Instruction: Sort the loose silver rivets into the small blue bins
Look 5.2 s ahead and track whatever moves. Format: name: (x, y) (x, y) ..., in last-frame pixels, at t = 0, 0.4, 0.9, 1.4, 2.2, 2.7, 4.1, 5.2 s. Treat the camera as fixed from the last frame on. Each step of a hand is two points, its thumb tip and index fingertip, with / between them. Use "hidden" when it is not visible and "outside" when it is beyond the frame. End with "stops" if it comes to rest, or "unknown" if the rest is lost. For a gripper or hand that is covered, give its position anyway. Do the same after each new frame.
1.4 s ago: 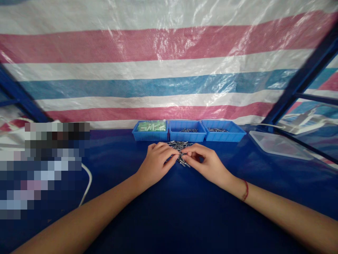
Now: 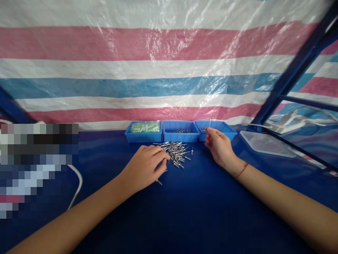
silver rivet: (159, 182) (160, 174) (167, 165) (174, 156) (176, 158) (172, 156) (174, 157) (173, 161)
left hand: (165, 160)/(169, 161) (162, 184)/(163, 177) (169, 163)/(169, 165) (171, 155)/(173, 156) (175, 161)/(176, 160) (173, 160)/(173, 158) (170, 158)/(171, 160) (174, 163)/(171, 163)
right hand: (206, 128)/(204, 131) (210, 127)/(204, 135) (185, 149)/(185, 159) (176, 162)/(175, 165) (179, 158)/(179, 158) (177, 159)/(176, 159) (178, 158)/(179, 158) (177, 164)/(173, 166)

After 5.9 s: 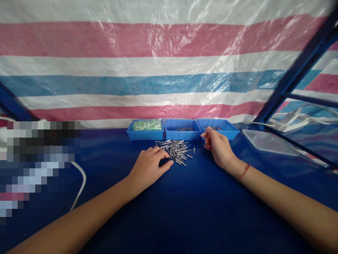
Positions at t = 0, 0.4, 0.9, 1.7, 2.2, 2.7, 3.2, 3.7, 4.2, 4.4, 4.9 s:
silver rivet: hidden (172, 151) (176, 157) (177, 154) (178, 154) hidden hidden hidden hidden hidden hidden
silver rivet: hidden hidden hidden hidden hidden (157, 155) (162, 156) (169, 151) (178, 154) (178, 156) (174, 155)
left hand: (171, 161)/(169, 160) (166, 154)/(167, 156) (174, 158)/(175, 158) (172, 156)/(175, 157) (173, 155)/(175, 153) (151, 144)/(155, 143) (159, 151)/(162, 151) (166, 149)/(167, 151) (175, 157)/(176, 156) (176, 158)/(177, 157) (174, 157)/(174, 156)
right hand: (207, 126)/(203, 136) (181, 157)/(178, 155) (180, 159)/(177, 162) (182, 156)/(179, 157) (185, 156)/(183, 158) (218, 123)/(219, 123) (194, 142)/(192, 143) (184, 155)/(180, 151) (183, 154)/(181, 155) (182, 156)/(179, 156) (182, 157)/(180, 159)

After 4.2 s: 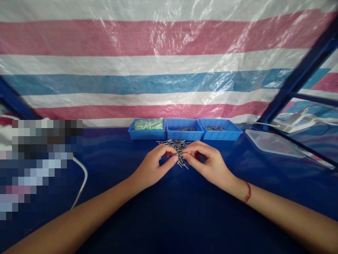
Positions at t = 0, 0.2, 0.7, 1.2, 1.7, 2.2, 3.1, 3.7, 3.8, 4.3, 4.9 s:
silver rivet: (180, 154) (180, 156) (175, 155) (195, 129) hidden hidden hidden hidden hidden hidden hidden
left hand: (177, 157)/(177, 156) (177, 158)/(179, 157) (175, 157)/(175, 156) (171, 153)/(172, 145) (161, 153)/(161, 153) (161, 155)/(160, 149) (175, 154)/(176, 155) (179, 157)/(181, 155) (179, 157)/(181, 156) (181, 159)/(181, 158) (178, 159)/(177, 157)
right hand: (184, 154)/(182, 155) (184, 157)/(181, 156) (184, 157)/(181, 159) (202, 132)/(201, 137) (223, 121)/(220, 128) (193, 142)/(192, 151) (180, 161)/(180, 161) (184, 155)/(185, 158) (184, 154)/(186, 158) (184, 156)/(184, 156) (182, 159)/(180, 161)

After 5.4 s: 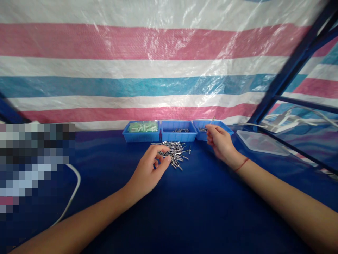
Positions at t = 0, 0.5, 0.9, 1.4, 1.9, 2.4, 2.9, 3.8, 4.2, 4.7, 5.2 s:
silver rivet: hidden hidden hidden (160, 154) (167, 151) (174, 154) (169, 157) hidden hidden hidden hidden
silver rivet: hidden hidden hidden hidden hidden hidden hidden hidden (161, 156) (172, 159) (171, 160)
left hand: (168, 158)/(170, 152) (155, 156)/(159, 154) (159, 155)/(162, 154) (157, 156)/(161, 156) (163, 152)/(167, 153) (169, 157)/(172, 156) (170, 159)/(171, 159) (158, 161)/(151, 157) (160, 156)/(158, 159) (170, 161)/(172, 159) (170, 160)/(170, 161)
right hand: (205, 126)/(206, 130) (194, 134)/(192, 140) (185, 141)/(185, 150) (184, 143)/(188, 154) (178, 154)/(178, 154) (177, 157)/(176, 156) (177, 158)/(176, 159) (209, 127)/(206, 132) (185, 146)/(182, 147) (174, 163)/(171, 167) (173, 165)/(171, 169)

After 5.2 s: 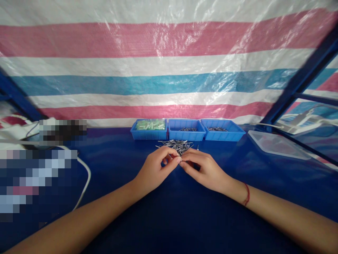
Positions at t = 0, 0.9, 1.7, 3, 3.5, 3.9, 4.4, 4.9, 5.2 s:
silver rivet: hidden hidden (174, 159) (181, 156) (180, 155) (188, 142) hidden hidden hidden
silver rivet: hidden hidden hidden hidden hidden hidden hidden (172, 157) (180, 157)
left hand: (178, 158)/(178, 160) (177, 157)/(179, 159) (172, 158)/(173, 159) (179, 161)/(181, 161) (177, 157)/(181, 155) (181, 162)/(180, 153) (170, 166)/(171, 155) (171, 157)/(170, 163) (176, 157)/(176, 161)
right hand: (182, 164)/(179, 167) (186, 158)/(189, 165) (203, 134)/(200, 143) (185, 159)/(183, 159) (185, 157)/(181, 157) (189, 148)/(186, 150) (222, 121)/(219, 129) (190, 149)/(190, 155) (183, 160)/(181, 160)

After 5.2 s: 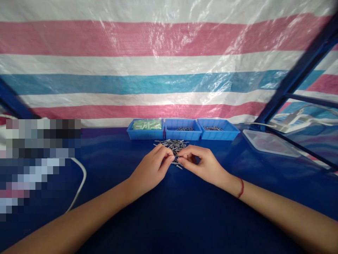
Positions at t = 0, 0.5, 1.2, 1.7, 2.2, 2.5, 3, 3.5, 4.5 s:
silver rivet: (176, 157) (177, 158) (173, 157) (175, 160) (220, 122) hidden hidden hidden hidden
silver rivet: hidden hidden hidden hidden hidden (163, 158) (163, 158) (176, 154) (174, 155)
left hand: (172, 157)/(172, 160) (175, 161)/(177, 160) (173, 159)/(172, 160) (175, 161)/(174, 160) (169, 156)/(172, 145) (158, 153)/(165, 149) (162, 155)/(164, 155) (172, 156)/(174, 156) (173, 157)/(174, 157)
right hand: (179, 160)/(177, 159) (180, 159)/(179, 161) (181, 160)/(180, 160) (179, 160)/(177, 161) (217, 123)/(219, 128) (215, 126)/(212, 129) (198, 134)/(194, 141) (180, 156)/(178, 153) (180, 157)/(178, 158)

